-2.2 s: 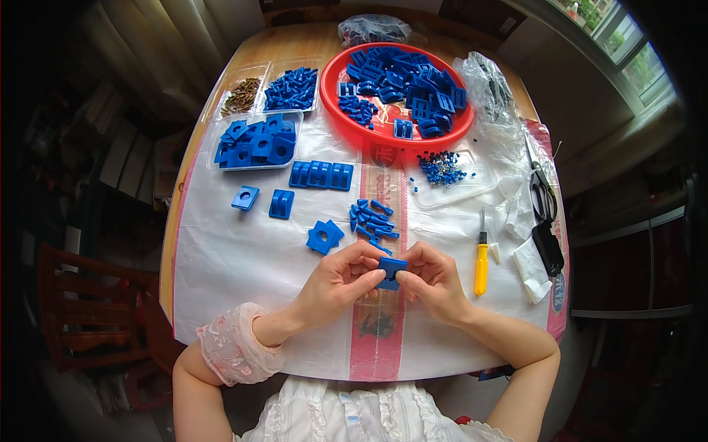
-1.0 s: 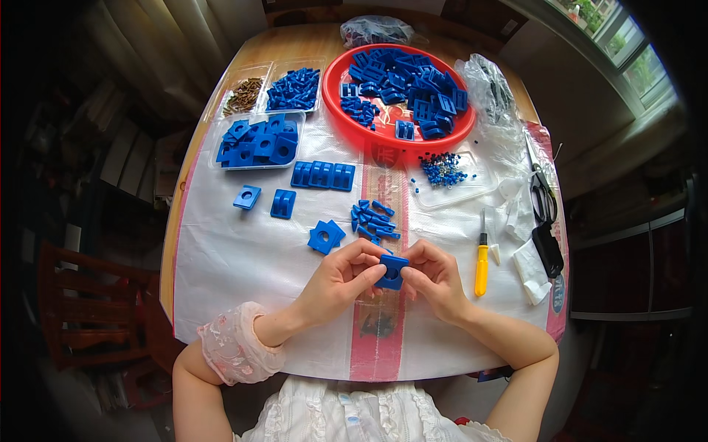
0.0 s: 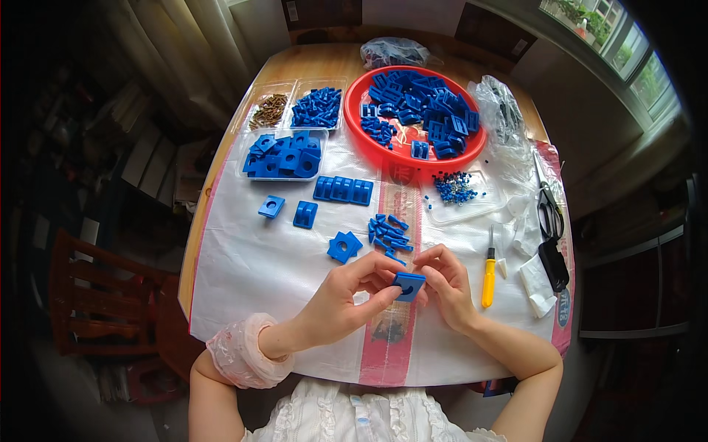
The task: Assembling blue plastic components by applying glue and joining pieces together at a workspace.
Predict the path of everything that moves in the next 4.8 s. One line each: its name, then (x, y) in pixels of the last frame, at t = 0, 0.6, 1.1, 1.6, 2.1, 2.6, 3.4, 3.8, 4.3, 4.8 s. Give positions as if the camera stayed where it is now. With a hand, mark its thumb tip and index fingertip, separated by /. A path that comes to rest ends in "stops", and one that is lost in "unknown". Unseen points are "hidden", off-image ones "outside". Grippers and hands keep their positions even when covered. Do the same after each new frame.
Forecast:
blue plastic assembly with holed plate: (408, 287) (262, 233) (261, 233) stops
flat blue plate with round hole: (344, 246) (344, 246) (344, 246) (344, 246) (344, 246) (344, 246) (343, 250) (404, 269) (411, 267) (399, 261)
left hand: (396, 292)/(401, 273) (256, 240)/(257, 224) (254, 234)/(256, 223) (245, 230)/(251, 223) (248, 234)/(249, 222) (345, 261)/(332, 246) (348, 263)/(340, 246) (393, 281)/(391, 261) (406, 284)/(411, 246) (387, 257)/(411, 250)
right hand: (426, 268)/(419, 263) (420, 270)/(416, 265) (420, 271)/(415, 266) (419, 272)/(414, 267) (418, 272)/(414, 269) (416, 274)/(413, 269) (417, 274)/(412, 270) (418, 272)/(415, 273) (422, 271)/(417, 282) (416, 279)/(410, 291)

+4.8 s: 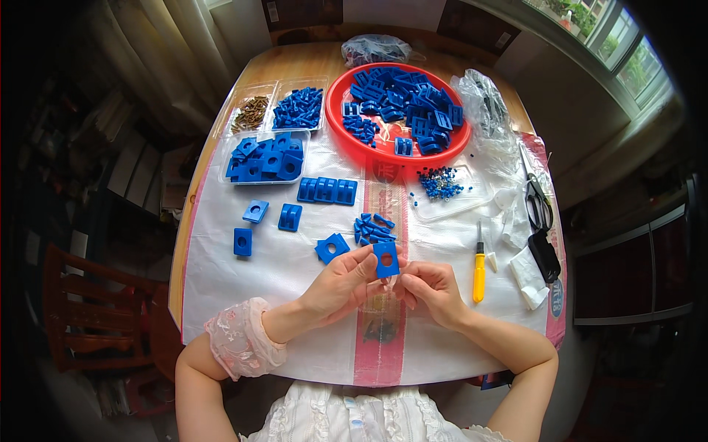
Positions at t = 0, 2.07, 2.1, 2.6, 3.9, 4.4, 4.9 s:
flat blue plate with round hole: (386, 260) (382, 256) (383, 256) (380, 250) (370, 241) stops
translucent white glue bottle: (506, 198) (514, 203) (515, 202) (461, 248) (477, 249) stops
left hand: (374, 257)/(398, 248) (365, 248)/(393, 247) (366, 248)/(395, 247) (362, 243)/(391, 242) (350, 233)/(382, 233) stops
right hand: (405, 277)/(399, 290) (504, 200)/(517, 195) (505, 198)/(518, 194) (456, 251)/(458, 245) (476, 251)/(471, 247) (471, 256)/(468, 250) (471, 255)/(468, 251)

